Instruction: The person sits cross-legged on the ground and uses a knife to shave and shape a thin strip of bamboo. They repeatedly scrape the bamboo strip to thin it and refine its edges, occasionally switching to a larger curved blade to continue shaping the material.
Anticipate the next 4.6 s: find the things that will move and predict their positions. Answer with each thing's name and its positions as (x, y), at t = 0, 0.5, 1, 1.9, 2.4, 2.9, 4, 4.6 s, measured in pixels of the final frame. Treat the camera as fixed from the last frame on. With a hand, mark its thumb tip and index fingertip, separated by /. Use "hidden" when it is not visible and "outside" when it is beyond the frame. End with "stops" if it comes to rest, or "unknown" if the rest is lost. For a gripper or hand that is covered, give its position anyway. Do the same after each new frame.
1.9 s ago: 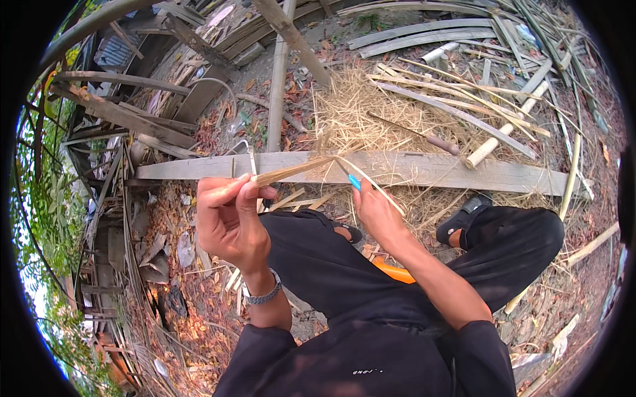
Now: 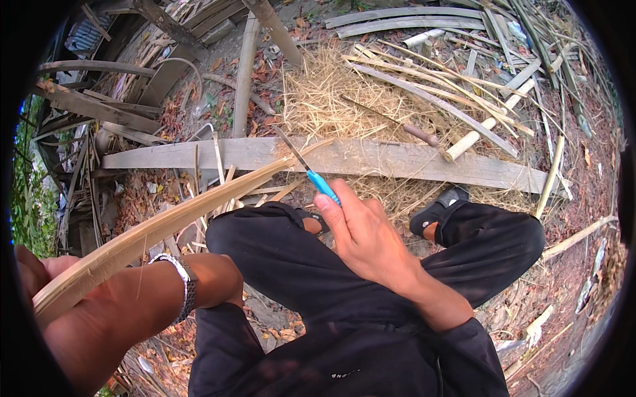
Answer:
thin bamboo strip: hidden hidden (115, 373) (112, 359) (77, 319) (88, 273) (153, 227) (178, 169)
blue utility knife: (320, 185) (318, 188) (340, 198) (333, 201) (302, 186) (331, 189) (328, 180) (395, 154)
right hand: (322, 200)/(330, 203) (319, 198)/(332, 196) (336, 182)/(338, 208) (335, 184)/(335, 207) (305, 193)/(319, 192) (335, 193)/(342, 191) (323, 189)/(332, 189) (399, 161)/(400, 153)

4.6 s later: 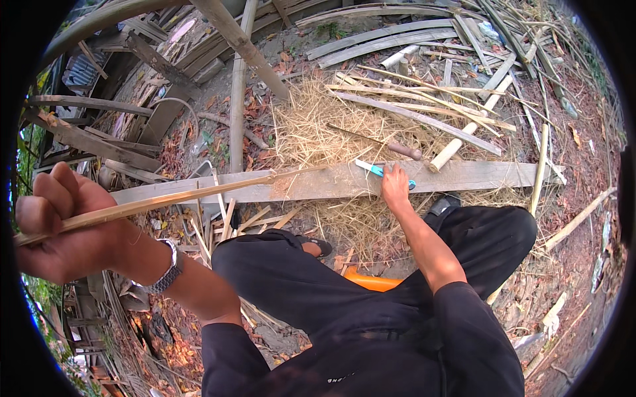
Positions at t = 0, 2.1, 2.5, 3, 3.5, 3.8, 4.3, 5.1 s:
thin bamboo strip: (184, 197) (143, 187) (159, 179) (148, 206) (158, 192) (153, 189) (168, 173) (187, 169)
blue utility knife: (381, 173) (375, 198) stops
curved machete with wooden handle: (377, 141) (291, 197) (284, 188) (271, 209) (299, 181) (307, 190) (300, 199) (397, 155)
right hand: (386, 179)/(386, 171) (320, 252)/(336, 266) (317, 246)/(332, 262) (313, 252)/(325, 260) (302, 266)/(314, 265) (330, 225)/(340, 242) (328, 260)/(339, 263) (342, 256)/(347, 260)

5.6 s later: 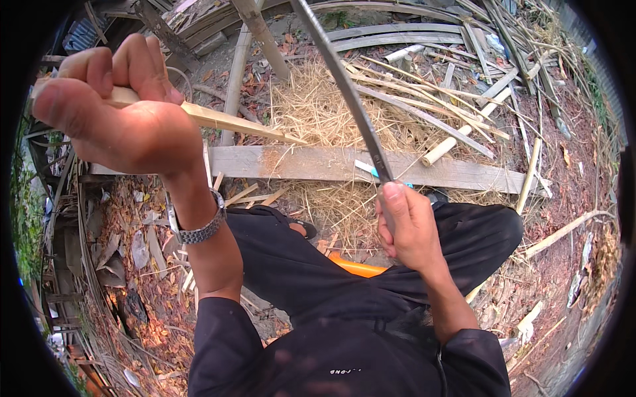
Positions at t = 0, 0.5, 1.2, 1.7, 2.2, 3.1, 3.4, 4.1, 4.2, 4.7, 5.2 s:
thin bamboo strip: (229, 122) (229, 126) (241, 120) (197, 135) (194, 144) (173, 166) (178, 161) (167, 170) (168, 163) (166, 152) (157, 157)
curved machete with wooden handle: (363, 121) (357, 128) (325, 176) (332, 155) (325, 152) (313, 182) (270, 163) (302, 170) (295, 147) (253, 153) (257, 141)
left hand: (40, 105)/(121, 77) (55, 116)/(132, 90) (123, 98)/(171, 96) unknown
right hand: (383, 188)/(381, 216) (363, 216)/(352, 225) (339, 205)/(350, 221) (350, 200)/(355, 221) (337, 241)/(331, 237) (334, 215)/(345, 241) (309, 232)/(317, 248) (325, 212)/(332, 244) (321, 222)/(322, 242) (314, 227)/(319, 246) (308, 225)/(319, 247)

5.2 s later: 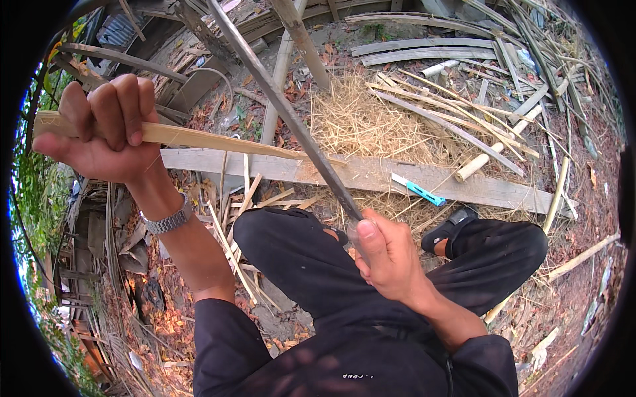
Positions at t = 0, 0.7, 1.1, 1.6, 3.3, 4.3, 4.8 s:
thin bamboo strip: (221, 143) (236, 138) (228, 145) (229, 138) (216, 109) (320, 141) (347, 157)
blue utility knife: (417, 190) (417, 190) (417, 190) (417, 190) (419, 186) (410, 195) (359, 210)
curved machete with wooden handle: (308, 144) (317, 173) (307, 176) (322, 183) (421, 143) stops
left hand: (35, 156)/(87, 139) (36, 149)/(89, 133) (35, 161)/(89, 139) (30, 147)/(93, 126) unknown
right hand: (354, 223)/(360, 247) (354, 219)/(351, 246) (350, 226)/(353, 246) (353, 227)/(352, 250) (423, 194)/(428, 187) (396, 218)/(400, 199) (339, 237)/(357, 221)

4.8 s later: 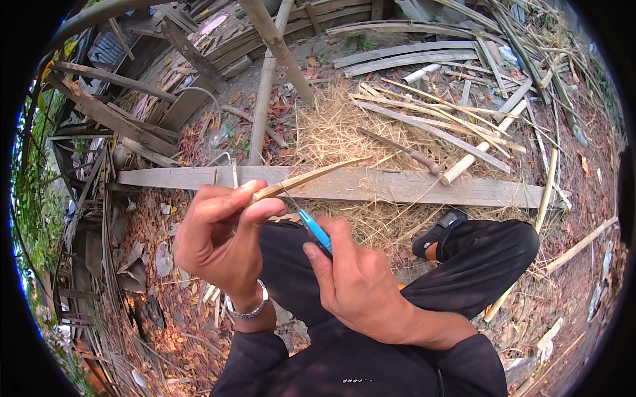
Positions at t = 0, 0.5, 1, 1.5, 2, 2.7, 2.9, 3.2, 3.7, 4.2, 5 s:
thin bamboo strip: (306, 177) (338, 180) (333, 160) (339, 163) (311, 146) (323, 154) (328, 152) (322, 137) (339, 119) (302, 128) (342, 75)
blue utility knife: (313, 227) (347, 205) (399, 219) (334, 185) (386, 180) (363, 185) (362, 179) (360, 161) (374, 153) (359, 166) (380, 149)
left hand: (272, 195)/(245, 188) (303, 190)/(290, 184) (274, 153)/(272, 138) (296, 173)/(285, 163) (252, 157)/(243, 148) (264, 178)/(250, 166) (261, 177)/(247, 164) (247, 128)/(246, 117) (273, 84)/(279, 75) (223, 109)/(225, 100) (271, 159)/(273, 137)
right hand: (309, 251)/(325, 235) (350, 226)/(360, 219) (393, 249)/(389, 249) (336, 212)/(351, 207) (383, 194)/(391, 195) (364, 192)/(373, 192) (365, 188)/(372, 189) (362, 167)/(366, 176) (376, 158)/(380, 166) (366, 156)/(366, 171) (362, 160)/(351, 155)

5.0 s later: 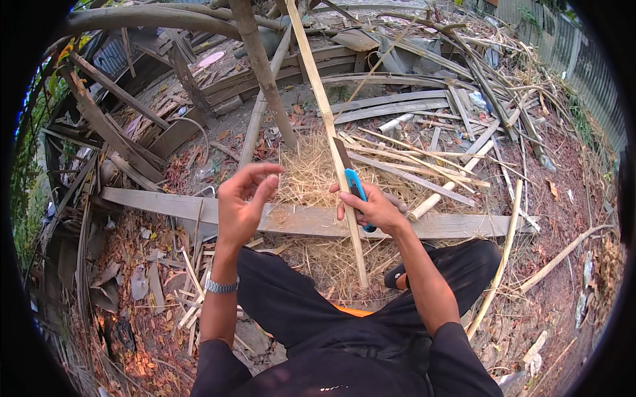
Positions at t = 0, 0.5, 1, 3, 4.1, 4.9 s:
thin bamboo strip: (329, 124) (290, 156) (257, 133) (330, 202) (330, 201) (336, 196)
blue utility knife: (355, 187) (348, 220) (372, 209) (322, 237) (359, 237) (353, 216)
left hand: (275, 181)/(276, 166) (213, 66)/(198, 67) (141, 55)/(147, 49) (298, 216)/(291, 207) (294, 217)/(292, 210) (288, 201)/(281, 193)
right hand: (340, 192)/(332, 189) (341, 229)/(336, 228) (366, 219)/(365, 210) (324, 255)/(340, 249) (360, 255)/(368, 254) (351, 223)/(357, 223)

